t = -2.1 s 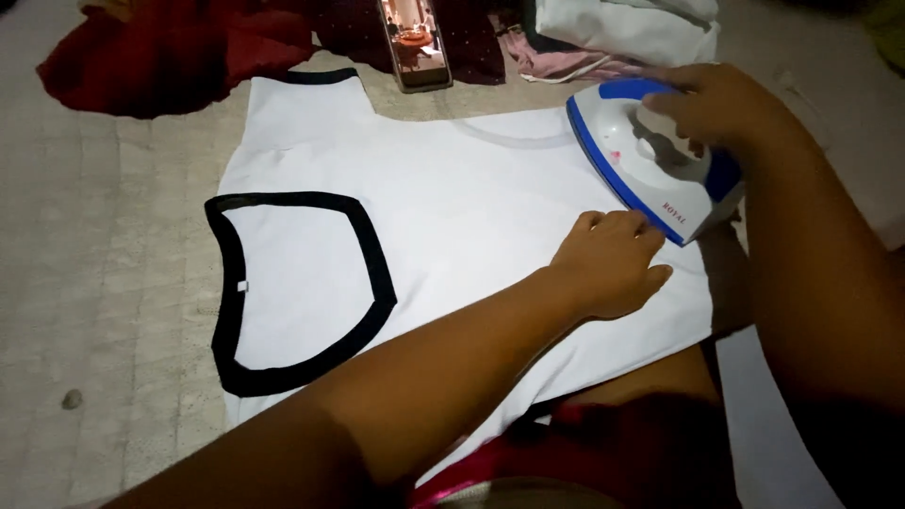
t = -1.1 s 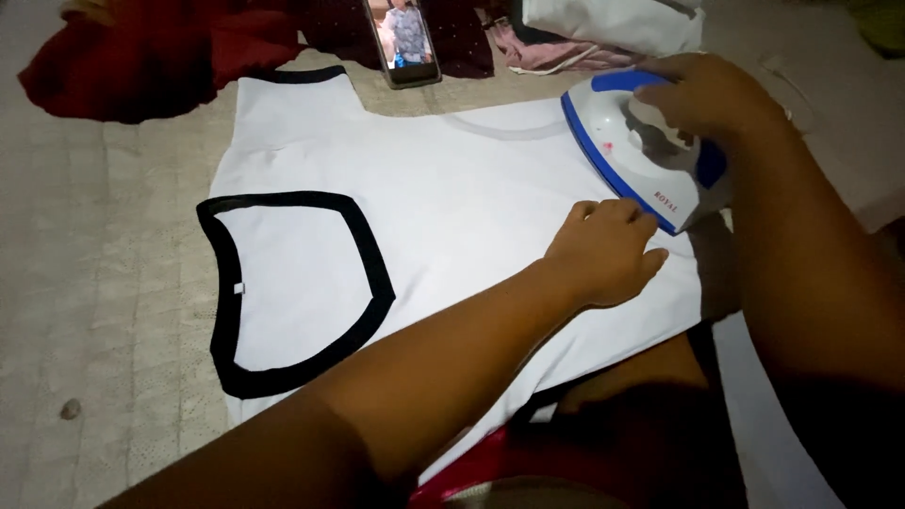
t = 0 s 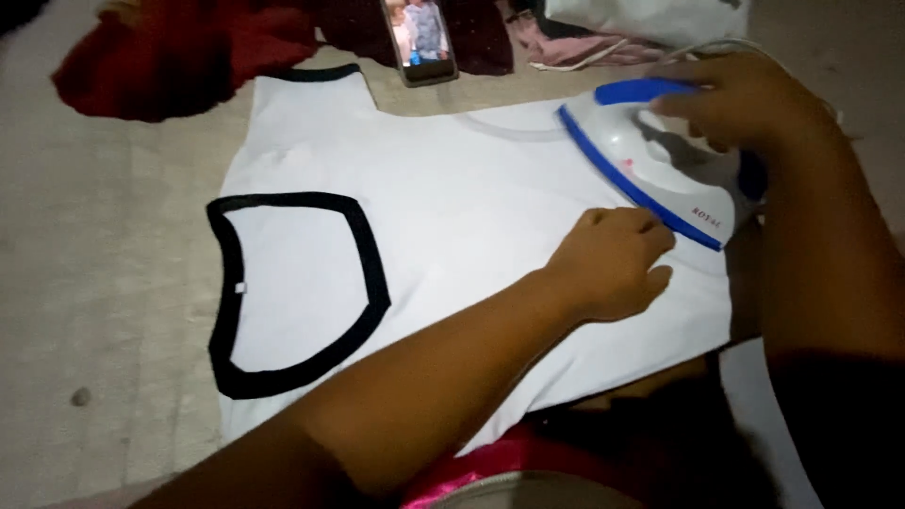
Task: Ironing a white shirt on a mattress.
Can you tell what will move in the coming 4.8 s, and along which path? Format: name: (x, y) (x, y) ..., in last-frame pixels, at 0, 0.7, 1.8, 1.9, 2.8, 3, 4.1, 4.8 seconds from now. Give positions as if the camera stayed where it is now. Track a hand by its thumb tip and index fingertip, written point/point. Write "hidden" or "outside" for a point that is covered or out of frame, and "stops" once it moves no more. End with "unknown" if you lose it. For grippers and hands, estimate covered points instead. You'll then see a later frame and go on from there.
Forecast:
blue and white iron: (665, 163) (667, 163) (696, 196) (694, 189) (684, 170) (700, 194) (676, 167) (676, 163)
left hand: (663, 276)/(664, 250) (658, 277)/(664, 250) (657, 276)/(664, 245) (658, 276)/(666, 236) (662, 276)/(660, 226) stops
right hand: (655, 111)/(659, 78) (667, 110)/(681, 82) (701, 140)/(713, 113) (696, 133)/(713, 106) (682, 119)/(692, 88) (699, 141)/(704, 116) (676, 112)/(689, 79) (675, 113)/(690, 73)

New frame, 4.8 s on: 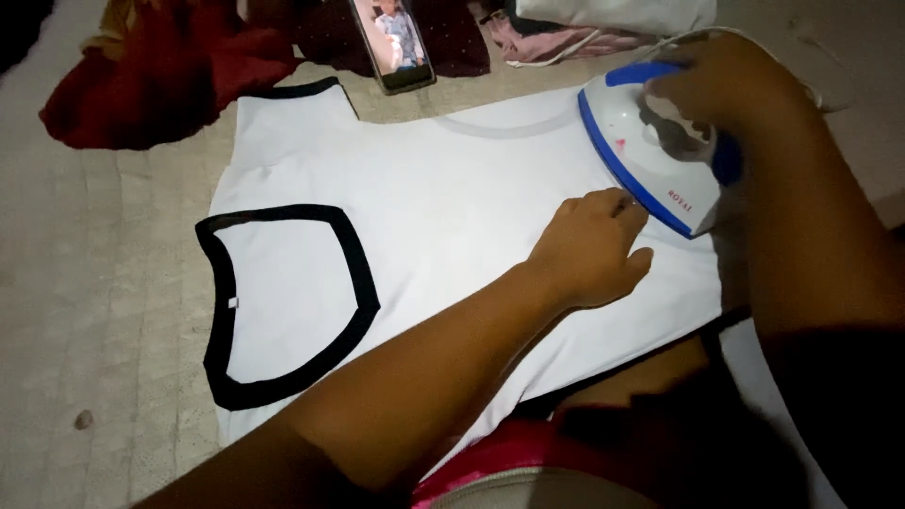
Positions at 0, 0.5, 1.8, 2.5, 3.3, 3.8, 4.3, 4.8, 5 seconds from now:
blue and white iron: (659, 146) (671, 160) (662, 151) (663, 152) (658, 147) (673, 158) stops
left hand: (645, 256)/(641, 214) (646, 256)/(641, 218) (644, 252)/(640, 218) (645, 252)/(640, 220) (641, 249)/(636, 223) (642, 249)/(637, 221) (645, 268)/(638, 215) (636, 284)/(632, 249) (633, 285)/(628, 256)
right hand: (654, 95)/(665, 54) (666, 109)/(681, 73) (660, 98)/(674, 68) (659, 100)/(669, 70) (654, 92)/(670, 59) (666, 102)/(684, 72) (665, 108)/(661, 71) (663, 118)/(660, 82) (663, 110)/(662, 76)

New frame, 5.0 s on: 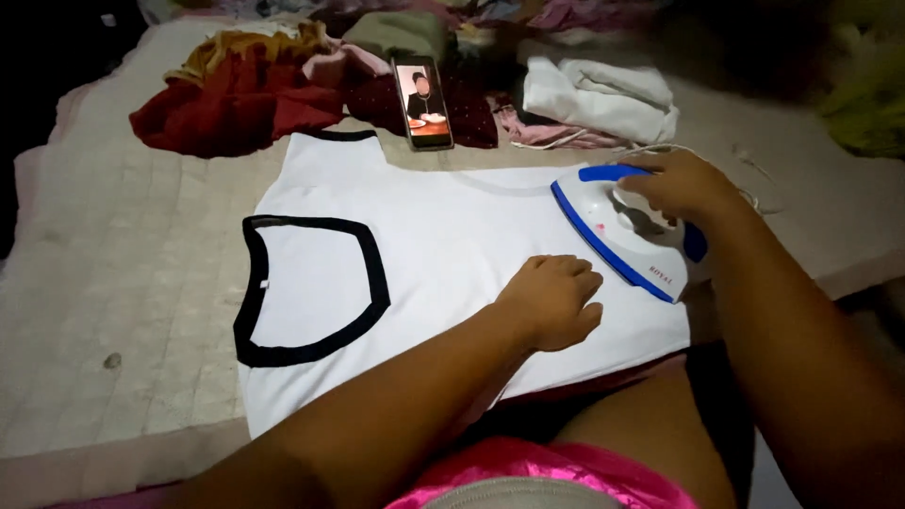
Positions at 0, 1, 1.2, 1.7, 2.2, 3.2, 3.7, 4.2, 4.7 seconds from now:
blue and white iron: (628, 229) (614, 216) (610, 217) (614, 215) (610, 214) (610, 215) (612, 218) (636, 241) (632, 223)
right hand: (620, 186)/(621, 163) (604, 176)/(608, 155) (599, 174)/(607, 153) (602, 175)/(611, 154) (599, 177)/(596, 160) (601, 174)/(607, 155) (601, 177)/(609, 159) (626, 195)/(630, 177) (625, 181)/(632, 164)

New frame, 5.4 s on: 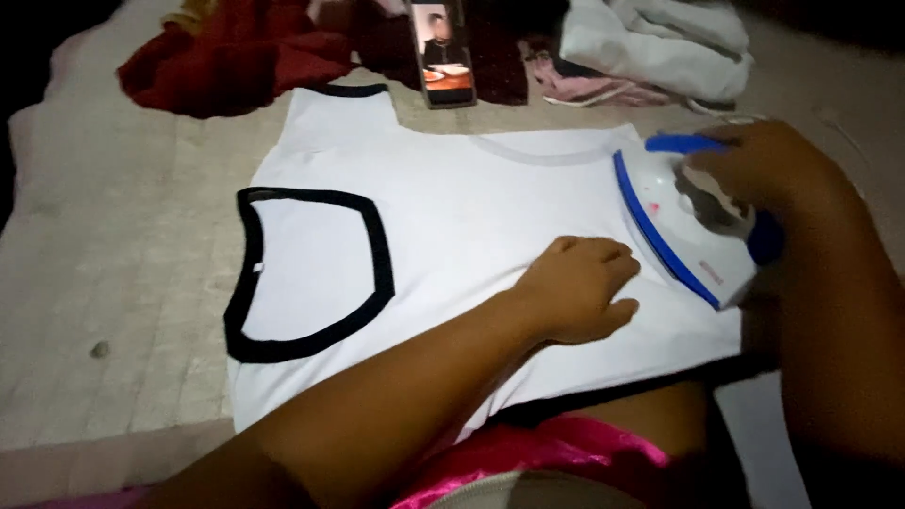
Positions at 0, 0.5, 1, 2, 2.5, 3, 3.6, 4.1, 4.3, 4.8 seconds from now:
blue and white iron: (693, 216) (666, 186) (661, 191) (650, 195) (648, 194) (642, 197) (634, 193) (632, 182) (628, 189) (624, 189)
right hand: (686, 170)/(704, 140) (660, 136)/(673, 125) (649, 143)/(654, 122) (637, 156)/(646, 128) (635, 154)/(645, 125) (629, 160)/(631, 131) (619, 150)/(630, 130) (621, 138)/(636, 114) (615, 144)/(625, 126) (612, 145)/(618, 122)

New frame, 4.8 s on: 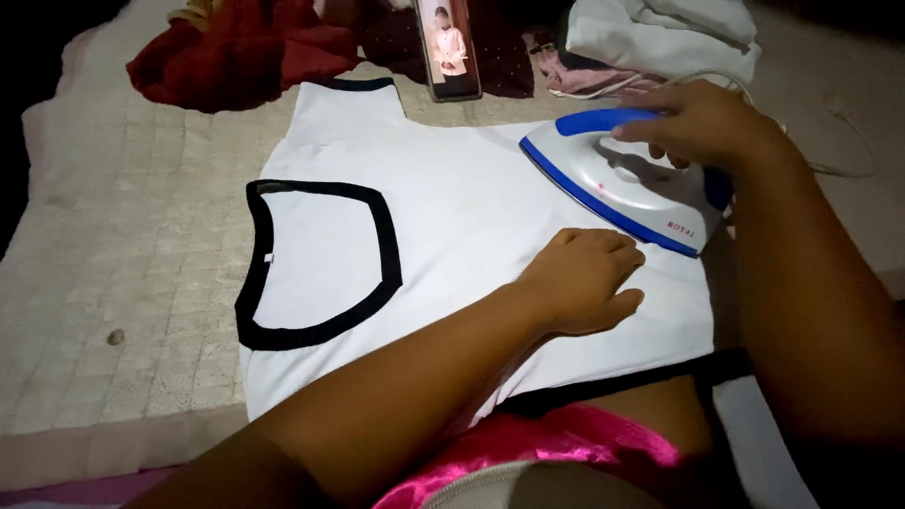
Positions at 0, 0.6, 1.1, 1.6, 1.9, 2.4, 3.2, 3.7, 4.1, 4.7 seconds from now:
blue and white iron: (629, 181) (632, 183) (622, 189) (607, 185) (605, 178) (602, 182) (635, 213) (635, 213) (635, 213) (609, 237)
white shirt with black trim: (471, 249) (471, 249) (471, 249) (471, 249) (471, 249) (471, 249) (481, 281) (485, 313) (482, 322) (479, 314)
left hand: (635, 300)/(637, 264) (637, 302)/(638, 266) (639, 303)/(641, 268) (638, 303)/(640, 267) (637, 301)/(640, 266) (633, 288)/(633, 283) (318, 277)/(271, 275) (297, 362)/(244, 365) (285, 285)/(241, 289) (295, 152)/(274, 153)
right hand: (618, 139)/(624, 115) (617, 145)/(624, 116) (607, 158)/(610, 131) (593, 155)/(592, 125) (592, 142)/(601, 114) (600, 136)/(606, 109) (710, 248)/(736, 243) (746, 292)/(774, 284) unknown

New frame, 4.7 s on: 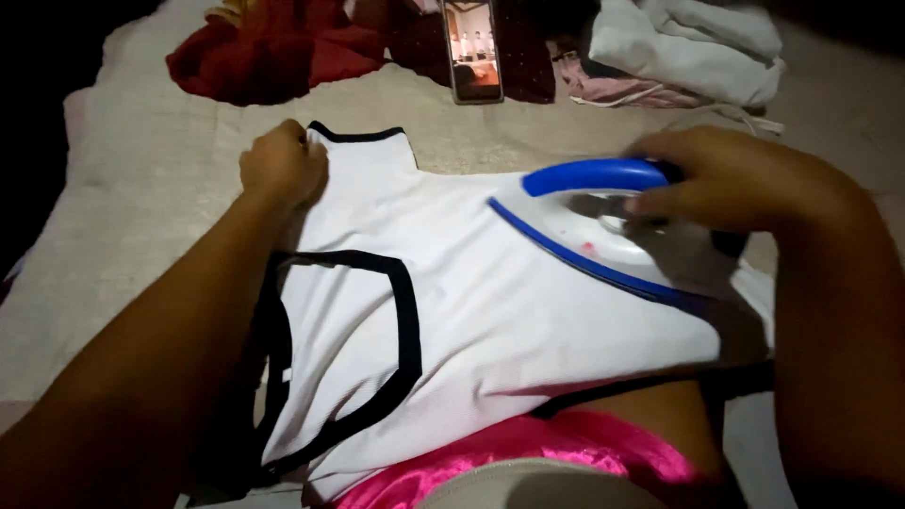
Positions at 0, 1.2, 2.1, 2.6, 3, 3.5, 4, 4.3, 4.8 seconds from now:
blue and white iron: (622, 235) (410, 171) (388, 171) (380, 177) (370, 164) (361, 160) (367, 194) (343, 176) (349, 159)
left hand: (319, 146)/(299, 146) (340, 195)/(337, 189) (309, 197)/(310, 163) (304, 195)/(310, 176) (308, 203)/(308, 171) (287, 169)/(264, 155) (286, 200)/(261, 154) (286, 194)/(260, 153) (290, 168)/(260, 155)
right hand: (629, 214)/(633, 182) (392, 131)/(392, 90) (374, 131)/(366, 91) (373, 141)/(370, 101) (365, 126)/(353, 88) (352, 127)/(346, 80) (343, 159)/(345, 128) (314, 144)/(319, 109) (318, 122)/(326, 76)

